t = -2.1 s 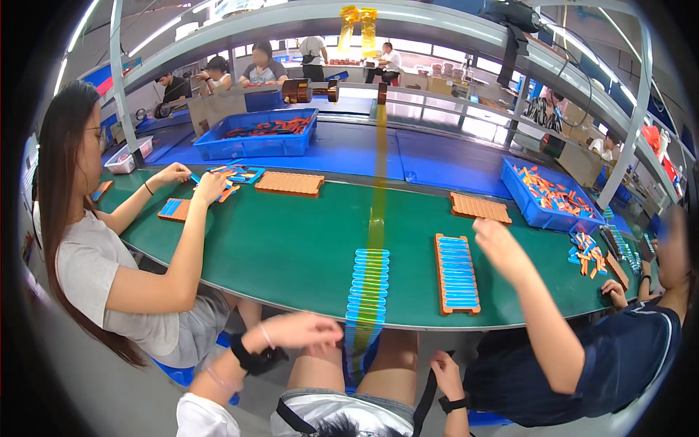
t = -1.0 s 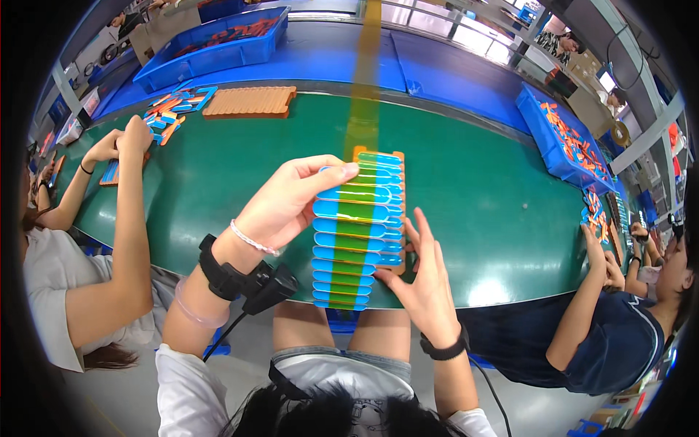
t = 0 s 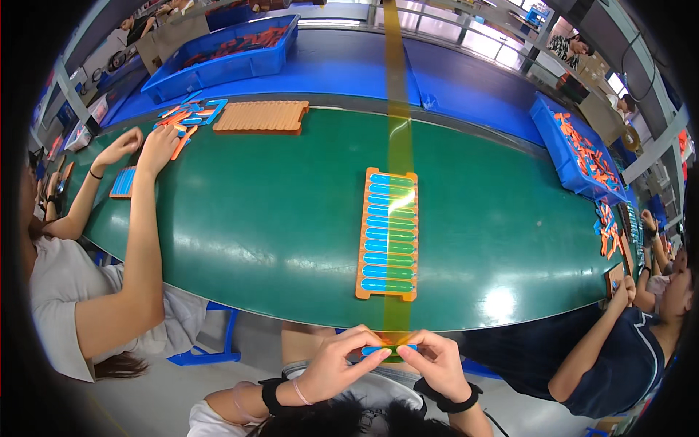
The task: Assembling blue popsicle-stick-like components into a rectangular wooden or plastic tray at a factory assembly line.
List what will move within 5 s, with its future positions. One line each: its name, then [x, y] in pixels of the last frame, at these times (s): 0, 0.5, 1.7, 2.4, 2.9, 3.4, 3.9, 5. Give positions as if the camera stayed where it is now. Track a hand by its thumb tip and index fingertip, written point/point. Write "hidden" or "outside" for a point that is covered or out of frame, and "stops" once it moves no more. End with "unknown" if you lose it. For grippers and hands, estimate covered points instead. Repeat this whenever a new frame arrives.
orange grooved tray: [389, 234] [397, 252] [399, 268] [399, 268] [399, 268] [399, 268] [399, 268] [447, 241]
amber tape strip with blue sticks: [390, 350] [395, 358] [397, 353] [398, 337] [396, 323] [400, 274] [400, 276] [339, 265]
small orange stick: hidden hidden hidden hidden hidden [405, 140] [401, 157] hidden
left hand: [390, 356]/[384, 352] [373, 324]/[364, 286] [365, 355]/[355, 355] [367, 350]/[360, 353] [371, 355]/[374, 354] [408, 125]/[408, 137] [405, 162]/[401, 165] [318, 229]/[353, 226]
right hand: [401, 351]/[400, 350] [413, 349]/[422, 337] [411, 343]/[431, 340] [416, 326]/[438, 316] [413, 316]/[426, 299] [407, 318]/[424, 301] [404, 164]/[419, 162] [434, 240]/[423, 192]

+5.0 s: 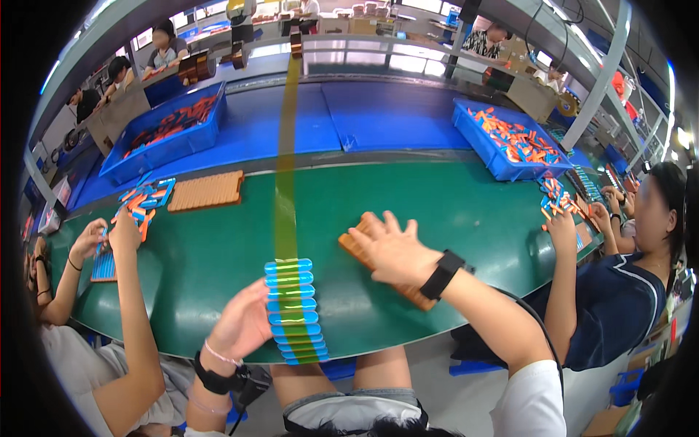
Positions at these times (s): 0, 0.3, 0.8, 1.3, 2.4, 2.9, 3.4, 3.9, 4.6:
orange grooved tray: [388, 265] [442, 176] [443, 168] stops
orange grooved tray: [105, 262] [105, 262] [105, 262] [105, 262] [105, 262] [105, 262] [105, 262] [105, 262] [234, 260]
amber tape strip with blue sticks: [294, 309] [319, 312] [334, 309] [334, 309] [334, 309] [334, 309] [334, 309] [334, 309] [341, 302]
left hand: [268, 284]/[298, 275] [309, 323]/[321, 303] [320, 349]/[308, 310] [310, 338]/[331, 339] [285, 284]/[298, 279] [294, 309]/[305, 305] [297, 339]/[304, 336] [300, 378]/[310, 375] [237, 312]/[180, 280]
right hand: [378, 268]/[357, 228] [444, 193]/[412, 175] [411, 316]/[401, 277] [411, 317]/[405, 304] unknown

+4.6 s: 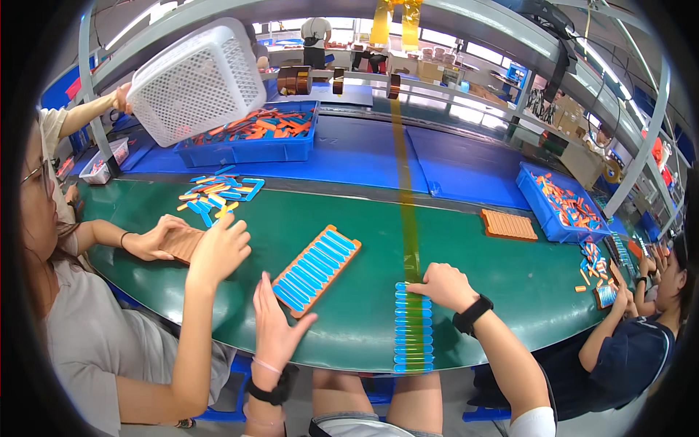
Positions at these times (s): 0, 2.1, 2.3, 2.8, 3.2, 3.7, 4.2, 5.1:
orange grooved tray: [317, 270] [422, 324] stops
amber tape strip with blue sticks: [414, 326] [421, 392] [421, 392] [424, 390] [427, 378] [423, 366] [418, 331] [417, 333]
left hand: [313, 319]/[263, 275] [400, 392]/[396, 353] [403, 390]/[397, 351] [397, 388]/[418, 381] [393, 388]/[418, 378] [400, 376]/[419, 365] [382, 317]/[396, 313] [416, 246]/[412, 250]
right hand: [408, 289]/[433, 285] [434, 383]/[450, 376] [434, 380]/[451, 375] [440, 380]/[457, 373] [445, 362]/[461, 351] [437, 362]/[447, 352] [435, 365]/[446, 356] [415, 253]/[425, 249]

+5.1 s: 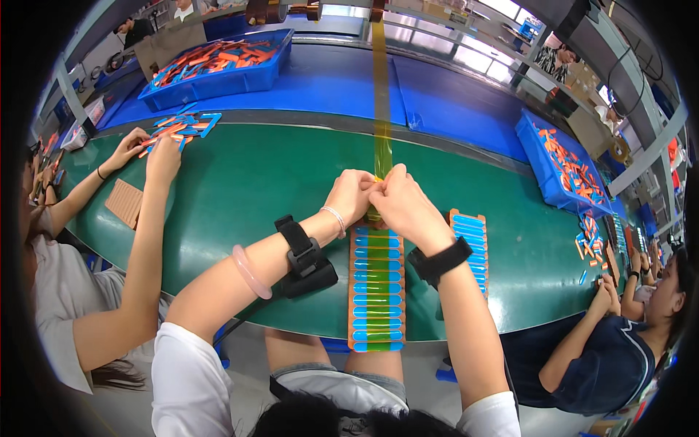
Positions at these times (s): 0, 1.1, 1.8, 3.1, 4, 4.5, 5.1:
orange grooved tray: [377, 284] [284, 182] [238, 142] stops
orange grooved tray: [470, 249] [470, 249] [434, 268] [381, 282] stops
amber tape strip with blue sticks: [377, 290] [392, 288] [391, 284] [387, 363] [378, 365] [379, 363] [381, 327]
left hand: [382, 186]/[379, 190] [249, 198]/[268, 156] [387, 242]/[386, 241] [361, 354]/[356, 332] [356, 355]/[343, 313] [352, 359]/[342, 359] [353, 366]/[358, 361]
right hand: [376, 194]/[391, 191] [492, 307]/[519, 268] [432, 327]/[474, 268] [394, 365]/[397, 359] [394, 350]/[412, 347] [396, 352]/[415, 349] [385, 324]/[408, 314]

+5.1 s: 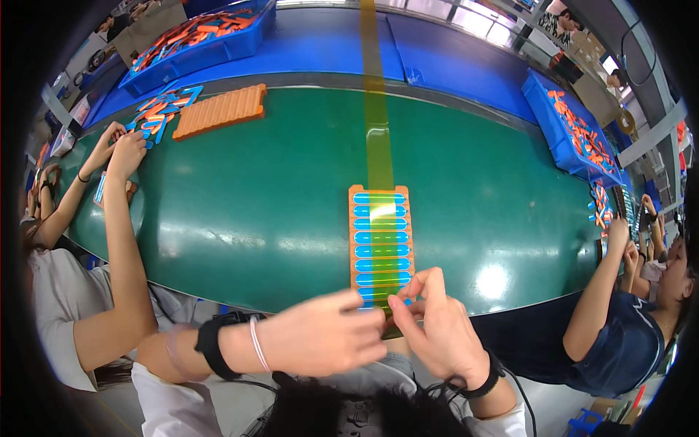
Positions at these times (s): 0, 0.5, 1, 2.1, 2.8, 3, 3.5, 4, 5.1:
orange grooved tray: [381, 249] [381, 249] [381, 249] [505, 137] stops
amber tape strip with blue sticks: [384, 306] [382, 269] [383, 261] [322, 238] [344, 255] [347, 262] [366, 298] [356, 292] [348, 307]
small orange stick: hidden [385, 135] [381, 142] [319, 81] hidden hidden hidden [345, 287] hidden
left hand: [355, 352]/[359, 346] [389, 118]/[389, 127] [381, 134]/[375, 145] [308, 82]/[330, 84] [341, 192]/[350, 197] [341, 179]/[347, 188] [366, 309]/[370, 313] [345, 305]/[351, 298] [334, 293]/[336, 290]
right hand: [388, 304]/[415, 292] [390, 304]/[414, 291] [382, 145]/[401, 136] [489, 155]/[462, 126] [364, 186]/[361, 211] [357, 177]/[357, 196] [368, 302]/[362, 303] [361, 311]/[367, 307] [363, 308]/[368, 306]

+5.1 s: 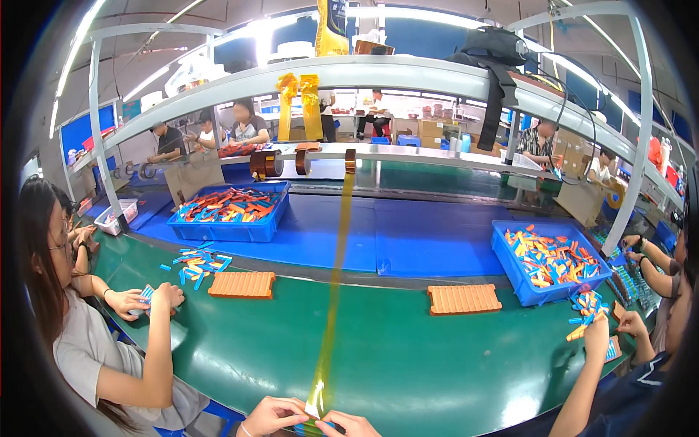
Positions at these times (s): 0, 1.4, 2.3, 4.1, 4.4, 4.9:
orange grooved tray: [612, 350] [612, 350] [612, 350] [346, 397] [318, 386] [325, 390]
amber tape strip with blue sticks: [313, 426] [321, 428] [323, 425] [271, 415] [292, 421] outside
small orange stick: hidden [315, 413] [314, 413] [267, 404] [286, 410] hidden
left hand: [305, 416]/[308, 415] [313, 422]/[314, 420] [312, 423]/[313, 419] [257, 410]/[262, 410] [284, 419]/[283, 416] outside

